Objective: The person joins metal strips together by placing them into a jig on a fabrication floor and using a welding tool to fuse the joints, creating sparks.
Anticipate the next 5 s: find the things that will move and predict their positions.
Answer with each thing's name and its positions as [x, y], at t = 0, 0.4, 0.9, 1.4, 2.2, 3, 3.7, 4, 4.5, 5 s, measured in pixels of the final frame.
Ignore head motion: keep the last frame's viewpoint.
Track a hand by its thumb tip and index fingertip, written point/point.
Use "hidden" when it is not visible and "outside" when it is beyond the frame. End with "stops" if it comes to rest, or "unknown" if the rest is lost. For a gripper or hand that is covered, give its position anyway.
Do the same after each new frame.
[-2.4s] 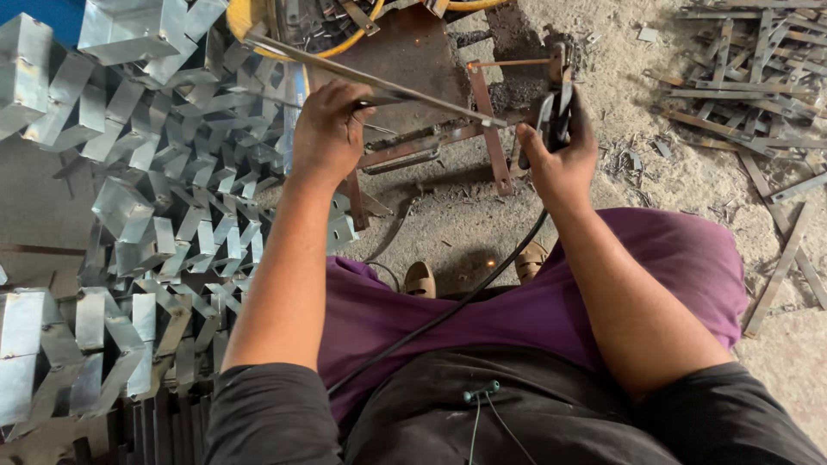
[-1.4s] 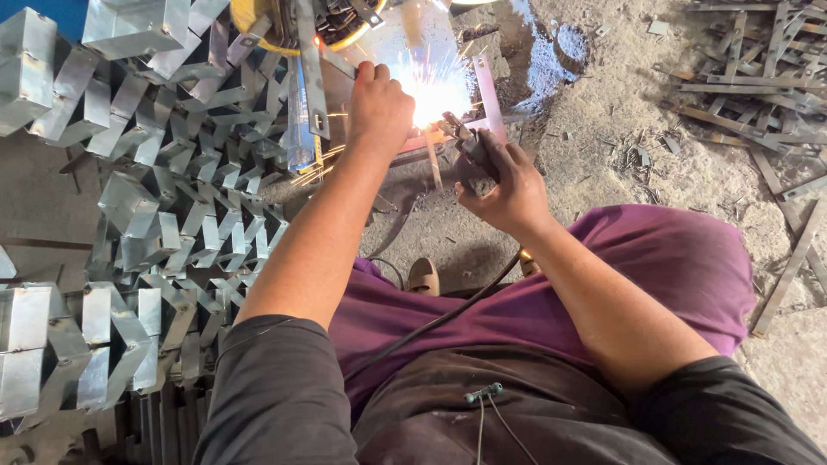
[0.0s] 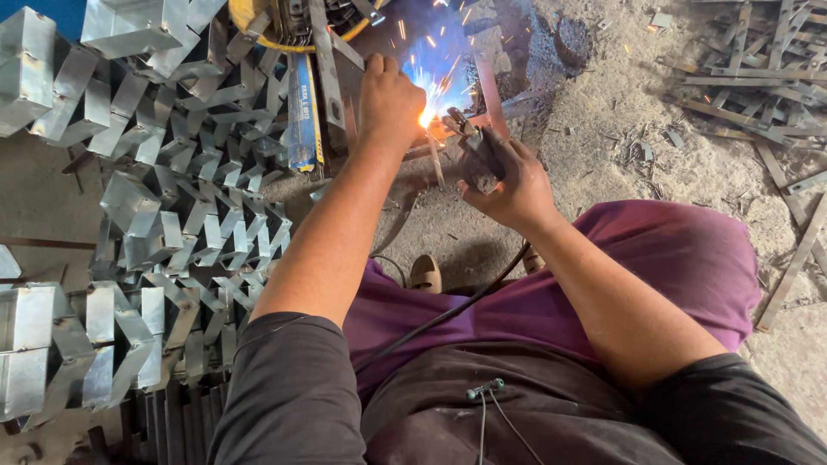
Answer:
welding electrode holder with cable: [478, 150] [481, 149] [642, 185] [819, 224] outside hidden hidden hidden hidden hidden
H-shaped welded metal strip frame: [362, 65] [362, 63] [363, 59] [374, 134] outside hidden hidden hidden hidden hidden
left hand: [407, 105]/[402, 102] [405, 110]/[403, 105] [405, 93]/[402, 94] [383, 152]/[399, 130] [541, 149]/[540, 128] [484, 164]/[479, 150] [486, 167]/[491, 152] [484, 166]/[489, 144] [485, 165]/[485, 142] [457, 134]/[466, 122]
right hand: [465, 186]/[487, 128] [467, 185]/[487, 130] [477, 171]/[489, 137] outside/[826, 208] outside/[822, 296] [447, 15]/outside outside outside outside [503, 98]/[513, 108]

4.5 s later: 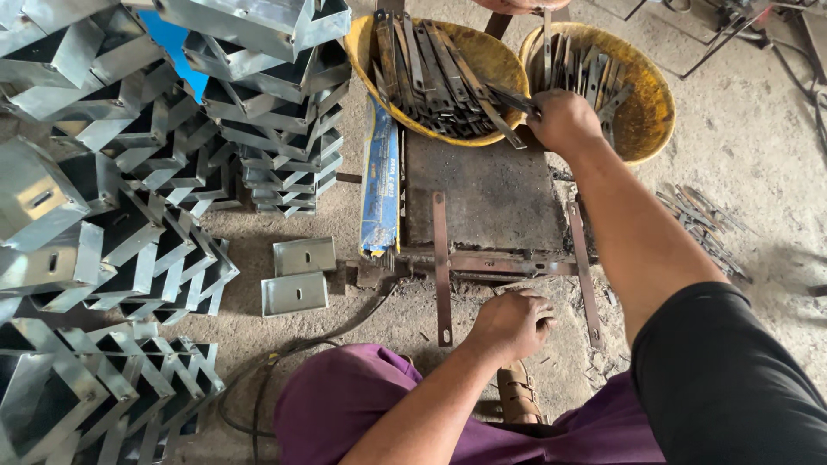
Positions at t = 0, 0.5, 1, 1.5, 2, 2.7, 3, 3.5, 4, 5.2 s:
grey flat metal strip with holes: hidden [550, 214] [521, 289] [464, 242] [471, 259] [474, 264] [474, 255] [473, 255] [459, 250] [474, 256]
yellowish flat metal strip with holes: hidden [556, 226] [527, 298] [641, 261] [632, 279] [619, 287] [625, 278] [619, 276] [619, 277] [611, 283]
left hand: [550, 326]/[547, 304] [544, 293]/[540, 283] [526, 308]/[522, 307] [481, 279]/[455, 254] [483, 289]/[464, 268] [497, 290]/[464, 280] [490, 272]/[456, 245] [488, 278]/[470, 247] [470, 273]/[459, 239] [490, 285]/[462, 251]
right hand: [526, 117]/[534, 100] [601, 287]/[596, 295] [551, 342]/[536, 336] [617, 330]/[607, 315] [614, 328]/[609, 307] [613, 323]/[607, 302] [619, 313]/[614, 294] [615, 316]/[611, 298] [615, 317]/[611, 297] [606, 320]/[603, 302]

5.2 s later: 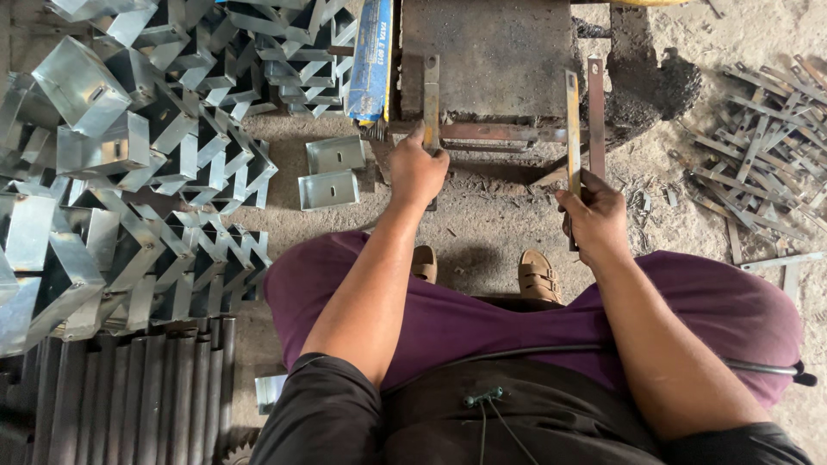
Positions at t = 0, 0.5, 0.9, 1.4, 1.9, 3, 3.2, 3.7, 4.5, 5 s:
grey flat metal strip with holes: [432, 127] [429, 128] [435, 125] [441, 126] [440, 125] [464, 116] stops
yellowish flat metal strip with holes: [574, 155] [580, 151] [660, 132] [608, 154] [608, 154] [609, 147] [610, 147] [628, 142] [625, 149] [625, 149]
slotted metal crossbar strip: hidden hidden hidden hidden hidden hidden outside outside [646, 190] [584, 140]
left hand: [442, 156]/[418, 120] [442, 157]/[418, 123] [449, 157]/[432, 127] [442, 128]/[408, 103] [438, 126]/[410, 105] [569, 64]/[558, 45] [629, 49]/[617, 35] [622, 22]/[609, 22] [542, 203]/[535, 176] [554, 148]/[568, 137]
right hand: [560, 194]/[565, 178] [572, 188]/[581, 169] [644, 169]/[652, 158] [592, 180]/[606, 168] [592, 183]/[606, 168] [582, 219]/[601, 225] [585, 219]/[598, 224] [609, 196]/[628, 195] [694, 175]/[651, 174] [602, 189]/[589, 190]

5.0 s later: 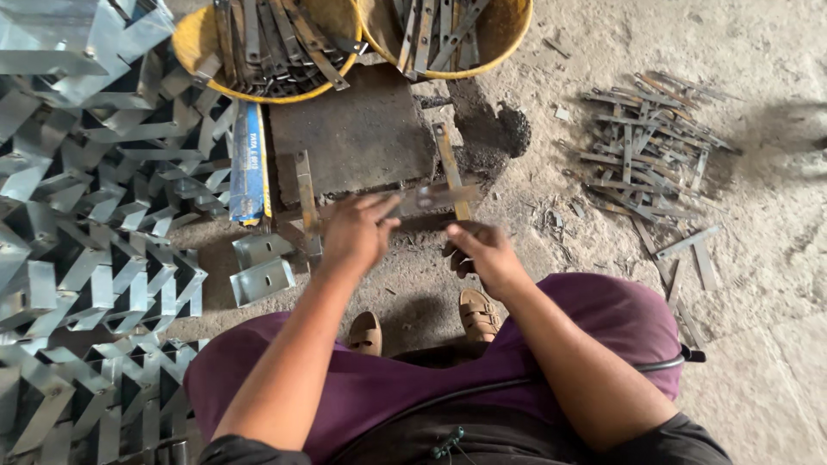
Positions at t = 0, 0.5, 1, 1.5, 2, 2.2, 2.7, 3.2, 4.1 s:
slotted metal crossbar strip: [403, 203] [385, 198] [382, 198] [384, 199] [377, 207] [378, 207] [381, 206] [382, 207] [356, 193]
left hand: [394, 211]/[402, 197] [378, 209]/[378, 190] [377, 210]/[377, 191] [354, 217]/[354, 188] [321, 228]/[326, 191] [327, 229]/[327, 191] [329, 230]/[328, 190] [329, 233]/[328, 190] [382, 238]/[376, 193]
right hand: [454, 229]/[451, 230] [418, 266]/[416, 251] [416, 267]/[415, 252] [464, 224]/[466, 201] [436, 212]/[421, 175] [440, 206]/[425, 176] [444, 203]/[428, 175] [447, 201]/[436, 149] [661, 307]/[640, 306]

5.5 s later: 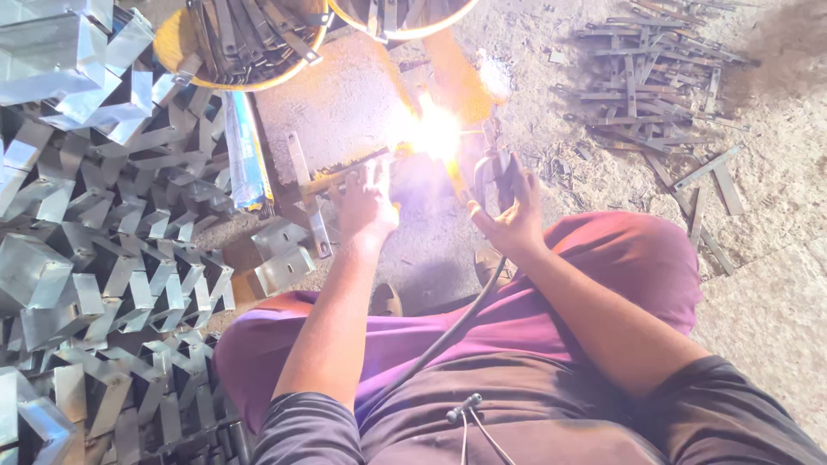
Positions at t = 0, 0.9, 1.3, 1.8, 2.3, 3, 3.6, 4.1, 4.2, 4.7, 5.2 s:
welding electrode holder with cable: [501, 174] [502, 178] [498, 179] [494, 180] [495, 176] [535, 135] [301, 251] [295, 239] [292, 238] [286, 239] [283, 241]
left hand: [398, 207]/[381, 158] [399, 202]/[382, 152] [398, 202]/[381, 154] [397, 204]/[381, 158] [397, 204]/[380, 156] [397, 199]/[376, 152] [390, 193]/[363, 157] [387, 196]/[361, 165] [387, 197]/[361, 165] [391, 198]/[367, 169] [387, 200]/[367, 172]
right hand: [473, 206]/[515, 154] [474, 209]/[513, 159] [473, 208]/[510, 157] [470, 214]/[509, 157] [473, 211]/[511, 155] [508, 156]/[531, 129] [338, 264]/[303, 247] [327, 246]/[293, 236] [329, 249]/[293, 236] [319, 247]/[281, 238] [320, 249]/[274, 241]

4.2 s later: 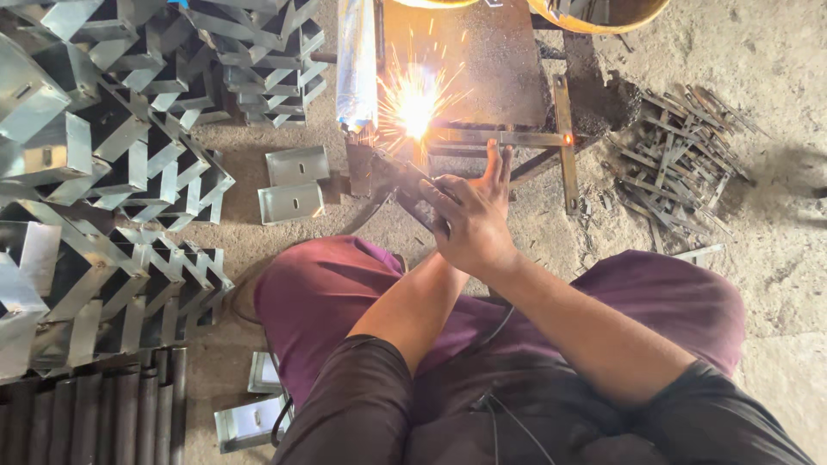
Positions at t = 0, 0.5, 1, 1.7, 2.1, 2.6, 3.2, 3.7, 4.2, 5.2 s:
welding electrode holder with cable: [416, 189] [414, 186] [414, 187] [412, 190] [411, 189] [445, 171] [713, 219] [586, 167] [591, 179] [575, 190]
grey flat metal strip with holes: [417, 134] [417, 134] [417, 134] [417, 134] [417, 134] [417, 134] [417, 134] [519, 140] [491, 148] [488, 145]
yellowish flat metal strip with holes: [565, 142] [565, 142] [565, 142] [565, 142] [565, 142] [565, 142] [565, 142] [505, 25] [437, 30] [434, 30]
slotted metal crossbar strip: [491, 137] [491, 137] [491, 137] [491, 137] [491, 137] [491, 137] [475, 152] [508, 83] [464, 88] [462, 84]
left hand: [503, 192]/[491, 150] [507, 195]/[495, 156] [504, 195]/[494, 160] [510, 194]/[500, 164] [508, 194]/[499, 166] [507, 182]/[500, 156] [480, 153]/[479, 153] [521, 98]/[519, 87] [477, 99]/[478, 91] [472, 98]/[474, 92]
right hand: [444, 216]/[422, 187] [437, 210]/[414, 183] [443, 213]/[409, 183] [432, 215]/[415, 189] [438, 208]/[415, 186] [450, 194]/[447, 167] [760, 207]/[719, 201] [557, 205]/[600, 161] [571, 218]/[603, 175] [554, 224]/[589, 179]

